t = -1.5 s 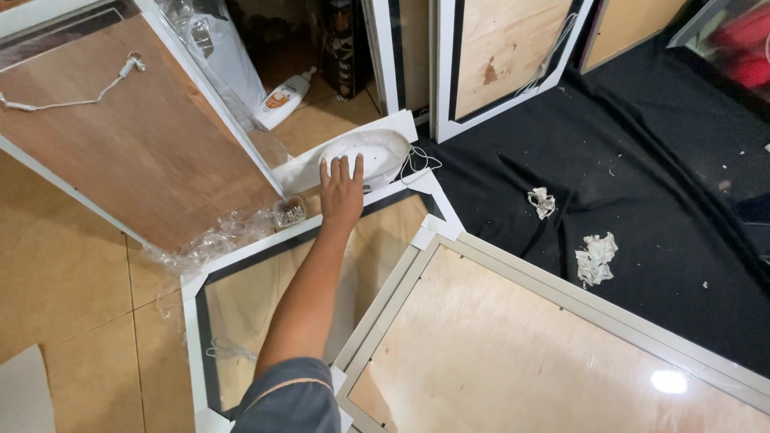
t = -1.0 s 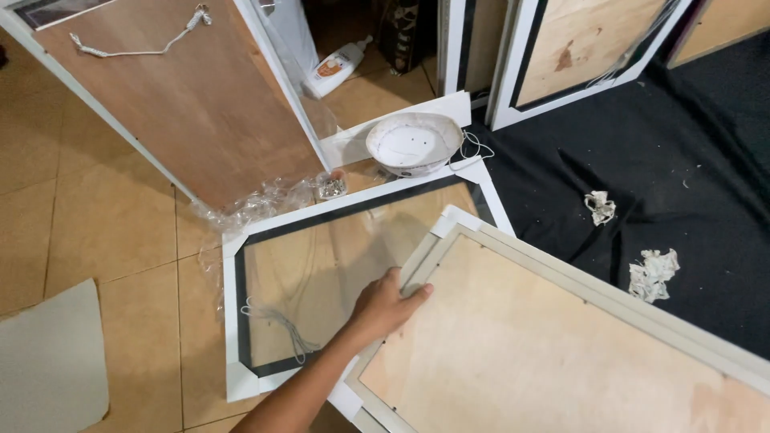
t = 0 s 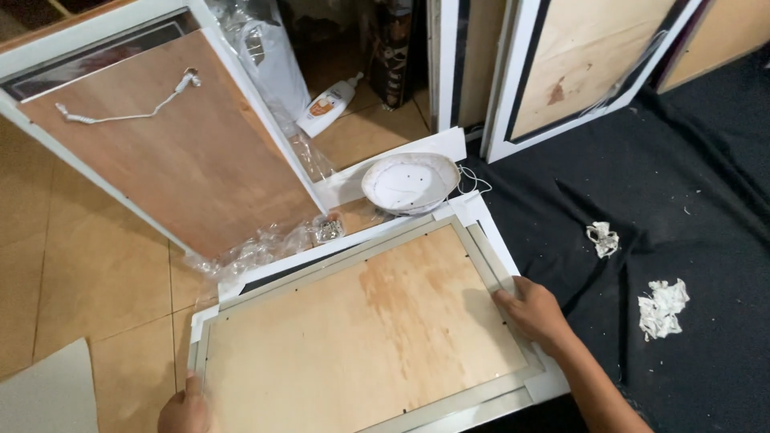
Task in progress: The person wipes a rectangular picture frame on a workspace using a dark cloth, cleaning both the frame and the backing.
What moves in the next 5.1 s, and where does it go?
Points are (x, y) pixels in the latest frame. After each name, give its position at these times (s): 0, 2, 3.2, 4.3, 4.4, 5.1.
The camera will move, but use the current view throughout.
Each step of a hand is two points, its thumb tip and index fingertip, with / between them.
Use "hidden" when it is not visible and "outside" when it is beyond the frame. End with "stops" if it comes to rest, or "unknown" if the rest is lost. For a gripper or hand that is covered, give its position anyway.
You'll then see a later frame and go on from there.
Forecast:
beige picture frame with plywood back: (361, 337) (369, 305) (458, 254) stops
white picture frame with black inner border: (590, 60) (590, 60) outside outside outside (696, 424)
left hand: (188, 367)/(208, 407) (273, 312)/(229, 305) outside unknown
right hand: (499, 289)/(502, 291) (505, 298)/(528, 264) (527, 294)/(527, 284) outside outside outside

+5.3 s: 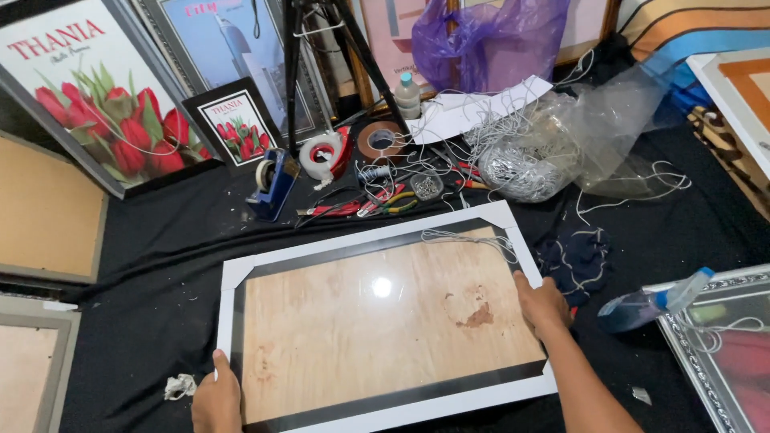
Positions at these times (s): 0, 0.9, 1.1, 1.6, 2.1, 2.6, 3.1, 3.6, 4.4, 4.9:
white picture frame with black inner border: (385, 322) (376, 318) (373, 316) (385, 305) stops
dark navy checked cloth: (575, 262) (575, 262) (575, 262) (577, 243) (525, 245) (455, 290) (428, 322) (397, 307) (467, 335) (366, 364)
left hand: (215, 351)/(226, 380) (238, 333)/(235, 355) (238, 334)/(226, 358) (260, 335)/(229, 340) (395, 361)/(356, 320) (375, 358)/(376, 336) (344, 319)/(342, 305) (329, 301)/(312, 288) (509, 385)/(503, 352) (424, 359)/(391, 349)
right hand: (520, 272)/(540, 288) (526, 275)/(525, 281) (525, 283)/(520, 280) (584, 248)/(608, 225) (591, 315)/(615, 235) (548, 267)/(559, 233) (518, 264)/(519, 260) (446, 295)/(439, 288) (515, 249)/(507, 241) (570, 236)/(559, 227)

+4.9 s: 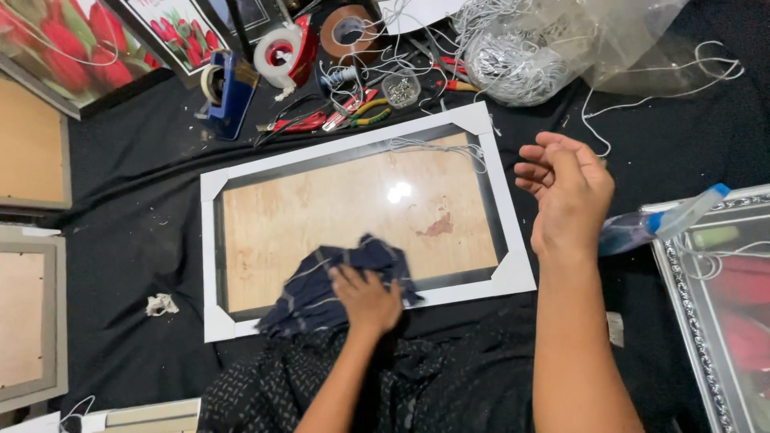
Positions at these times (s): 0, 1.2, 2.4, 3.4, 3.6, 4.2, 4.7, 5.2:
dark navy checked cloth: (339, 286) (464, 171) (432, 162) (414, 252) (455, 264) (279, 292) (479, 270) (369, 276)
left hand: (396, 282)/(365, 272) (492, 194)/(491, 161) (428, 175)/(425, 147) (223, 312)/(222, 314) (224, 313)/(202, 294) (216, 315)/(194, 290) (216, 313)/(195, 289) (221, 307)/(197, 286)
right hand: (550, 149)/(540, 137) (606, 149)/(595, 140) (583, 155)/(573, 147) (406, 295)/(419, 258) (422, 295)/(443, 264) (247, 338)/(239, 309) (425, 260)/(461, 250) (374, 290)/(369, 262)

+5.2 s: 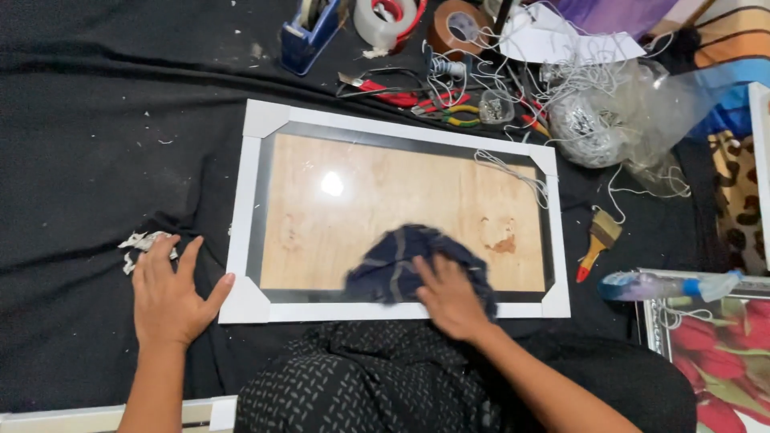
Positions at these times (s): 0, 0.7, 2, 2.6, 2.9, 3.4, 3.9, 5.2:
dark navy checked cloth: (417, 271) (291, 270) (279, 175) (283, 135) (318, 129) (308, 127) (482, 158) (306, 125)
left hand: (232, 274)/(199, 238) (206, 264)/(197, 240) (230, 277)/(188, 239) stops
right hand: (425, 287)/(422, 256) (269, 327)/(238, 314) (262, 204)/(247, 173) (241, 146)/(239, 114) (298, 135)/(327, 113) (282, 141)/(294, 113) (431, 145)/(455, 139) (263, 128)/(262, 114)

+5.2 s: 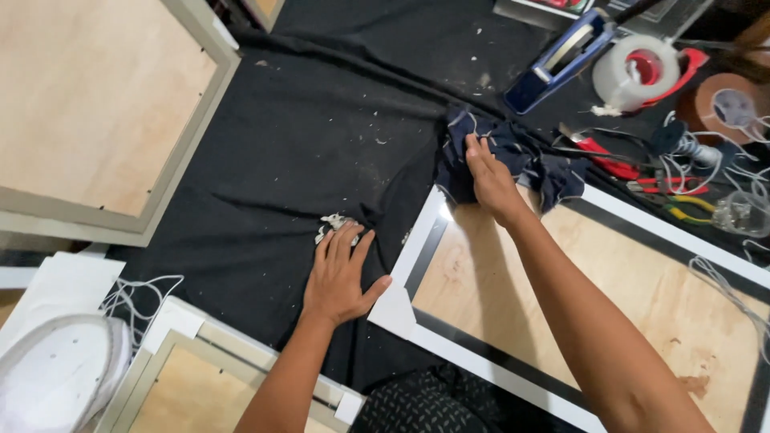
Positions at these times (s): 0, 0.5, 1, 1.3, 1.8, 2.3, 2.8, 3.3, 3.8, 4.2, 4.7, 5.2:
dark navy checked cloth: (505, 162) (469, 286) (541, 362) (539, 347) (589, 375) (569, 374) (589, 416) outside outside (632, 405) (685, 415) (695, 424)
left hand: (391, 277)/(372, 233) (370, 260)/(370, 234) (479, 304)/(458, 261) (549, 376)/(552, 341) (597, 401)/(602, 378) (586, 388)/(558, 371) (628, 415)/(617, 419) outside/(579, 416) (573, 384)/(557, 359) (672, 424)/(643, 362) outside/(726, 420) outside/(733, 415)
right hand: (470, 155)/(469, 139) (447, 348)/(445, 312) outside/(621, 396) outside/(675, 411) outside/(659, 415) outside/(636, 403) outside/(641, 429) outside outside outside outside outside

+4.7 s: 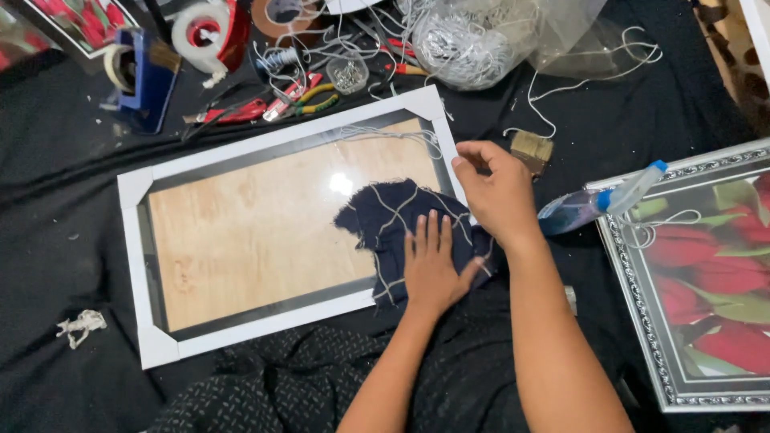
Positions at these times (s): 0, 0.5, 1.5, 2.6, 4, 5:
dark navy checked cloth: (411, 238) (415, 239) (445, 229) (412, 141) (320, 260) (329, 269)
left hand: (477, 258)/(441, 217) (490, 271)/(441, 211) (480, 251)/(473, 208) (426, 138)/(408, 102) (383, 269)/(349, 258) (352, 295)/(352, 266)
right hand: (462, 156)/(463, 145) (507, 135)/(499, 126) (517, 139)/(508, 134) (510, 141)/(498, 138) (458, 156)/(451, 154) (357, 264)/(349, 260)

